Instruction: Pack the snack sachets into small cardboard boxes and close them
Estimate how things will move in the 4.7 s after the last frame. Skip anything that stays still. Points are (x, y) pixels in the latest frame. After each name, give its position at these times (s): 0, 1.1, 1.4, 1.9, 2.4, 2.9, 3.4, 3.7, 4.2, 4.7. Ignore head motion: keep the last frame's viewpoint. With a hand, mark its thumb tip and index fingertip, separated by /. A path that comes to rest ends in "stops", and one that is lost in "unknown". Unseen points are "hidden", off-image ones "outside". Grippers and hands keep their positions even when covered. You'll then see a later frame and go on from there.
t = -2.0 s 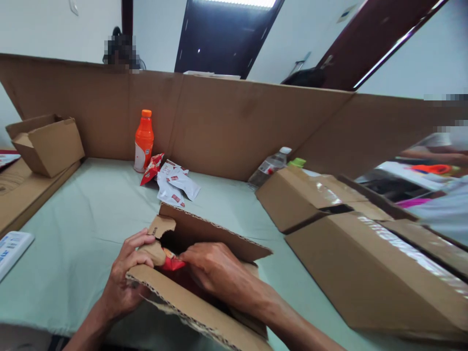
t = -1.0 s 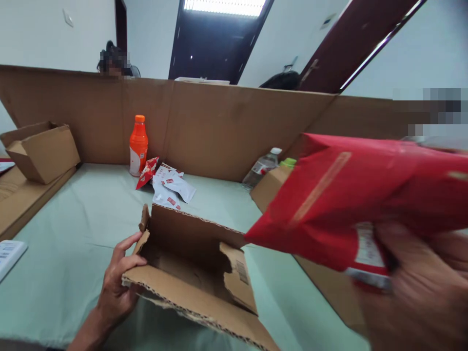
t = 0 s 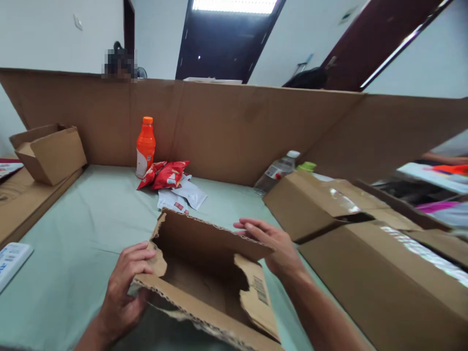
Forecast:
small cardboard box with torn flaps: (208, 278) (218, 279) (213, 283) (211, 283) (211, 281) (208, 280) (207, 283) (207, 285) (200, 284) (187, 282)
left hand: (154, 292)/(154, 276) (155, 262)/(158, 255) (152, 257)/(159, 248) (152, 256)/(162, 248) (160, 269)/(165, 246) (155, 286)/(163, 253) (158, 290)/(161, 249) (156, 294)/(158, 258) (150, 294)/(153, 258) (139, 295)/(140, 260)
right hand: (241, 222)/(240, 222) (262, 247)/(238, 239) (279, 274)/(239, 266) (262, 292)/(232, 276) (257, 288)/(234, 275) (251, 282)/(233, 271) (251, 283)/(233, 272) (249, 282)/(233, 274) (243, 274)/(225, 267) (229, 270)/(210, 259)

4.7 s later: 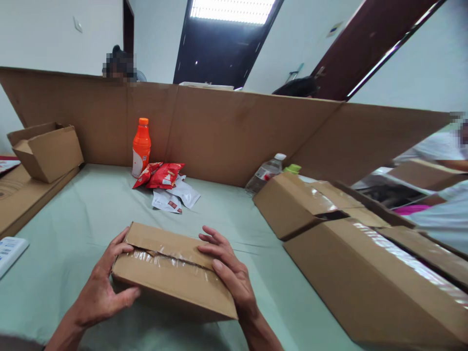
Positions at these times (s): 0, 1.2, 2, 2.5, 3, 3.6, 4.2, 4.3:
small cardboard box with torn flaps: (175, 270) (143, 258) (68, 184) (81, 185) (70, 155) (92, 161) stops
long taped cardboard box: (371, 278) (371, 278) (371, 278) (371, 278) (371, 278) (371, 278) (371, 278) (399, 267)
left hand: (132, 284)/(133, 251) (103, 276)/(98, 249) (82, 227)/(73, 217) (88, 220)/(81, 205) (91, 190)/(80, 179) (100, 198)/(96, 194) (192, 314)/(206, 285) (205, 337)/(222, 309)
right hand: (214, 259)/(198, 250) (193, 244)/(182, 228) (150, 239)/(152, 227) (116, 219)/(118, 201) unknown

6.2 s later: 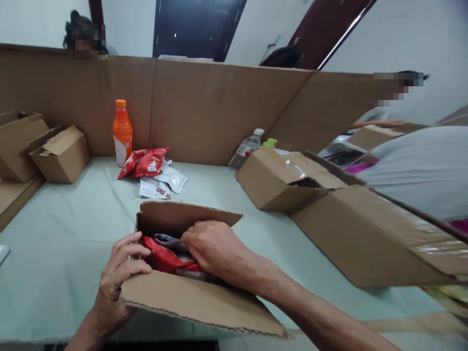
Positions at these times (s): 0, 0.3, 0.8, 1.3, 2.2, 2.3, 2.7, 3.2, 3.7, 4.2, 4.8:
long taped cardboard box: (194, 270) (194, 274) (193, 270) (194, 271) (194, 263) (193, 264) (194, 264) (195, 266) (196, 268) (197, 263) (198, 259)
white sachet with brown squares: (172, 243) (231, 186) (214, 195) (169, 197) stops
red snack bag: (167, 258) (167, 258) (167, 258) (167, 258) (261, 149) (241, 163) (194, 195) stops
left hand: (152, 283)/(153, 273) (150, 284)/(153, 273) (150, 285)/(153, 274) (152, 283)/(154, 271) (152, 287)/(153, 271) (153, 286)/(154, 271) (152, 287)/(154, 270) (150, 281)/(154, 270) (151, 284)/(154, 271) (153, 278)/(153, 270) (146, 254)/(136, 225)
right hand: (193, 245)/(193, 255) (261, 186)/(253, 190) (226, 186)/(226, 191) (201, 231)/(189, 229) (275, 164)/(254, 161) unknown

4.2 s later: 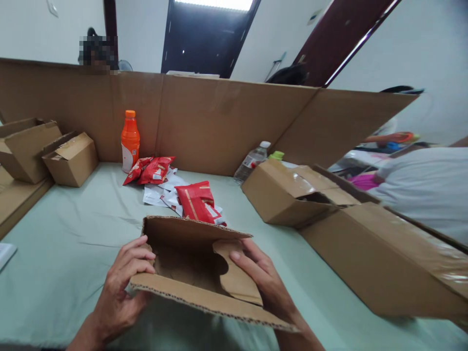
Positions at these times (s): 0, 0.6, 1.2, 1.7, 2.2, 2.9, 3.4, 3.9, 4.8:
long taped cardboard box: (199, 273) (200, 270) (183, 275) (186, 265) (163, 250) outside outside (4, 178) hidden
small taped cardboard box: (282, 193) (282, 193) (282, 193) (282, 193) (282, 193) (282, 193) (282, 193) (282, 193) (287, 183)
left hand: (155, 284)/(155, 276) (149, 260)/(140, 230) (128, 267)/(121, 233) (139, 276)/(126, 228) (120, 285)/(108, 220) outside outside (91, 235)/(92, 219) (164, 307)/(177, 270)
right hand: (228, 247)/(219, 235) (252, 264)/(238, 243) (230, 254)/(217, 231) (220, 250)/(213, 238) (199, 229)/(192, 224) (24, 179)/(33, 174) (67, 225)/(69, 219) (101, 264)/(92, 253) (294, 186)/(306, 181)

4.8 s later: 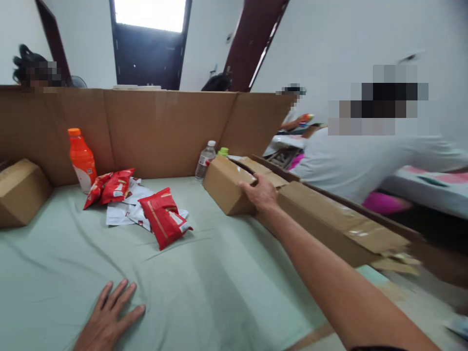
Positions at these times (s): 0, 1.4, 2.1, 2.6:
small taped cardboard box: (229, 185) (220, 315) (223, 309) (248, 319)
large taped cardboard box: (336, 222) (336, 222) (313, 221) (325, 222)
left hand: outside/(146, 306) (144, 329)/(152, 277) (135, 308)/(143, 296) (148, 300)/(159, 298)
right hand: (239, 183)/(247, 177) outside (341, 212)/(355, 199) (317, 241)/(304, 239)

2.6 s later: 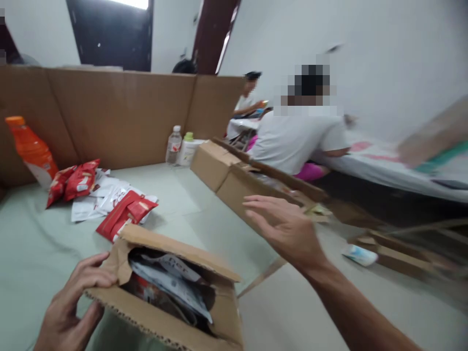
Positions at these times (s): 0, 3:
large taped cardboard box: (252, 193) (231, 232)
left hand: (101, 290)/(111, 286) (43, 293)/outside
right hand: (247, 210)/(239, 209) (227, 217)/(238, 224)

